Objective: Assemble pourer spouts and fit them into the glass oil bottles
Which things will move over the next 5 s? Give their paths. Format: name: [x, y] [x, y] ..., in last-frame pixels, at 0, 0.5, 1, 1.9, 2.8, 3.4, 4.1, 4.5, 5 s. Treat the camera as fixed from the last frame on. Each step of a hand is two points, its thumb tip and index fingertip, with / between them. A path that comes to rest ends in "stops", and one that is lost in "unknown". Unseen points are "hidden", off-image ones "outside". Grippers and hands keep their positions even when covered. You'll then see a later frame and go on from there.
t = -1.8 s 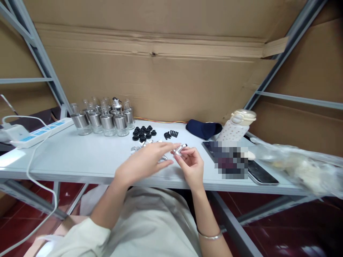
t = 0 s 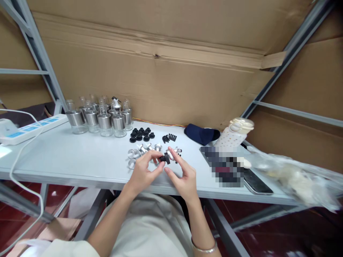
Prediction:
silver pourer spout: [173, 153] [170, 156] [168, 159] [169, 159] [169, 162] [168, 163] [167, 162] stops
black ribbed stopper: [165, 158] [166, 159] [165, 161] [168, 162] [168, 165] [168, 166] [167, 165] [165, 165] [167, 163]
left hand: [162, 162]/[162, 158] [164, 163]/[160, 163] [163, 163]/[160, 164] [161, 162]/[165, 157] [162, 169]/[166, 160] [162, 169]/[166, 162] [162, 171]/[165, 164] [161, 170]/[163, 165] [161, 168]/[166, 159]
right hand: [166, 167]/[170, 149] [161, 168]/[169, 154] [162, 167]/[169, 159] [167, 167]/[169, 156] [169, 169]/[167, 159] [168, 170]/[167, 161] [167, 171]/[165, 162] [166, 170]/[164, 162] [166, 166]/[165, 158]

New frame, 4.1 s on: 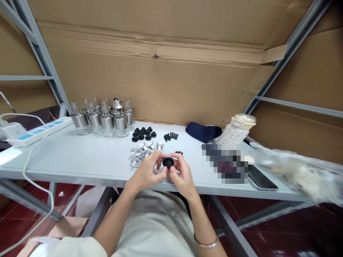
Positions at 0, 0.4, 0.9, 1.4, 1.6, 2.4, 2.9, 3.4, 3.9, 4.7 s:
silver pourer spout: [168, 159] [168, 159] [169, 157] [169, 154] [166, 153] [160, 148] [159, 148] [160, 154] [163, 160] [164, 160]
black ribbed stopper: [168, 163] [167, 163] [168, 160] [170, 160] [167, 160] [161, 153] [159, 154] [155, 157] hidden hidden
black spout lever: hidden hidden hidden hidden hidden hidden [169, 132] [178, 151] [171, 157] [170, 158]
left hand: [164, 168]/[166, 161] [163, 167]/[165, 163] [163, 165]/[168, 157] [166, 165]/[169, 155] [167, 163]/[168, 154] [163, 157]/[164, 147] [164, 158]/[161, 147] [157, 161]/[164, 145] [162, 166]/[170, 151] [164, 164]/[171, 153]
right hand: [169, 168]/[167, 159] [168, 167]/[166, 160] [167, 164]/[167, 156] [169, 164]/[172, 157] [169, 163]/[170, 156] [169, 133]/[166, 134] [169, 133]/[166, 135] [179, 152]/[177, 150] [172, 155]/[171, 155] [172, 156]/[171, 156]

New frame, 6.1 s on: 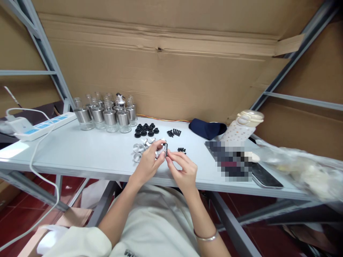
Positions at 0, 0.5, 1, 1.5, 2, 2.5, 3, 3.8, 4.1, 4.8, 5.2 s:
silver pourer spout: [162, 151] [163, 151] [163, 150] [164, 150] [166, 153] [167, 155] [176, 162] [177, 165] [178, 165] [179, 166] [177, 162]
black spout lever: [166, 149] [168, 150] [167, 149] [168, 149] [169, 151] [172, 150] [175, 155] [175, 158] [176, 158] [176, 158] [176, 153]
left hand: [162, 152]/[165, 143] [164, 152]/[166, 144] [164, 151]/[166, 144] [164, 151]/[166, 144] [167, 154]/[170, 147] [173, 161]/[174, 146] [166, 154]/[171, 152] [167, 155]/[176, 153] [168, 157]/[175, 154] [170, 159]/[178, 156] [166, 153]/[174, 143]
right hand: [170, 157]/[164, 154] [170, 158]/[166, 154] [170, 157]/[163, 155] [169, 159]/[164, 157] [172, 153]/[164, 148] [174, 152]/[162, 152] [177, 152]/[175, 164] [179, 151]/[176, 167] [181, 149]/[176, 167] [177, 155]/[178, 167] [179, 153]/[176, 162]

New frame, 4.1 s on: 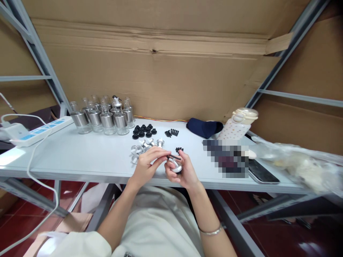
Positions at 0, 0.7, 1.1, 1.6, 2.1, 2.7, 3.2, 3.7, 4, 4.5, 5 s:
silver pourer spout: [175, 165] [176, 166] [174, 161] [171, 152] [187, 151] [181, 123] [174, 129] [173, 132] [174, 134] [120, 90] [117, 87]
black ribbed stopper: hidden hidden [175, 168] [179, 162] [183, 158] [177, 133] [173, 139] [154, 125] [143, 117] [124, 103] [119, 95]
black spout lever: [174, 158] [173, 159] [173, 154] [174, 147] [189, 144] [186, 115] [178, 122] [178, 126] [179, 127] [123, 81] [118, 81]
steel-sleeved glass bottle: [107, 121] [107, 121] [107, 121] [107, 122] [141, 135] [168, 158] [168, 158] [169, 159] [170, 158] [125, 125] [121, 111]
left hand: [165, 158]/[172, 154] [167, 159]/[175, 156] [164, 153]/[171, 143] [108, 109]/[102, 101] [142, 111]/[132, 95] [176, 148]/[168, 129] [175, 161]/[168, 131] [177, 162]/[166, 147] [179, 164]/[170, 145] [139, 120]/[122, 106] [126, 105]/[120, 98]
right hand: [178, 149]/[174, 167] [174, 155]/[176, 167] [176, 153]/[173, 162] [170, 151]/[168, 147] [193, 151]/[192, 150] [187, 132]/[176, 128] [166, 145]/[165, 130] [171, 142]/[165, 136] [173, 142]/[166, 136] [186, 150]/[188, 136] [177, 151]/[176, 143]

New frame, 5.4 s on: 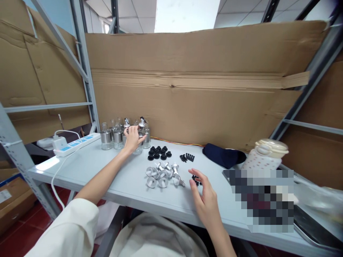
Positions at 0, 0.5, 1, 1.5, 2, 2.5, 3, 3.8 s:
silver pourer spout: [127, 124] [112, 122] stops
steel-sleeved glass bottle: [128, 138] [112, 137] stops
steel-sleeved glass bottle: [118, 137] [114, 137] [122, 127] [138, 140] [134, 141] [133, 141] hidden hidden
steel-sleeved glass bottle: [106, 138] [106, 138] [106, 138] [106, 138] [106, 138] [101, 138] [133, 137] [135, 141]
steel-sleeved glass bottle with pourer: [141, 133] [141, 133] [141, 133] [141, 133] [141, 133] [141, 133] [131, 136] [117, 139]
left hand: [145, 135]/[139, 127] [119, 124]/[115, 119] [116, 112]/[116, 109] [148, 129]/[148, 128] [138, 129]/[138, 127] [103, 127]/[94, 122] [131, 121]/[131, 119] [132, 130]/[130, 123]

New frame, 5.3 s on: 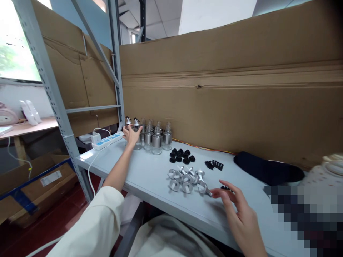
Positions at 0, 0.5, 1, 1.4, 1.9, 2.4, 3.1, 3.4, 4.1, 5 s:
left hand: [141, 128]/[132, 125] [125, 123]/[132, 129] unknown
right hand: [222, 192]/[219, 184] [222, 192]/[218, 184] [222, 191]/[217, 184] [224, 191]/[218, 184] [225, 191]/[218, 184] [224, 190]/[218, 183] [222, 191]/[219, 184] [222, 190]/[218, 183] [213, 193]/[210, 190] [234, 200]/[229, 197]

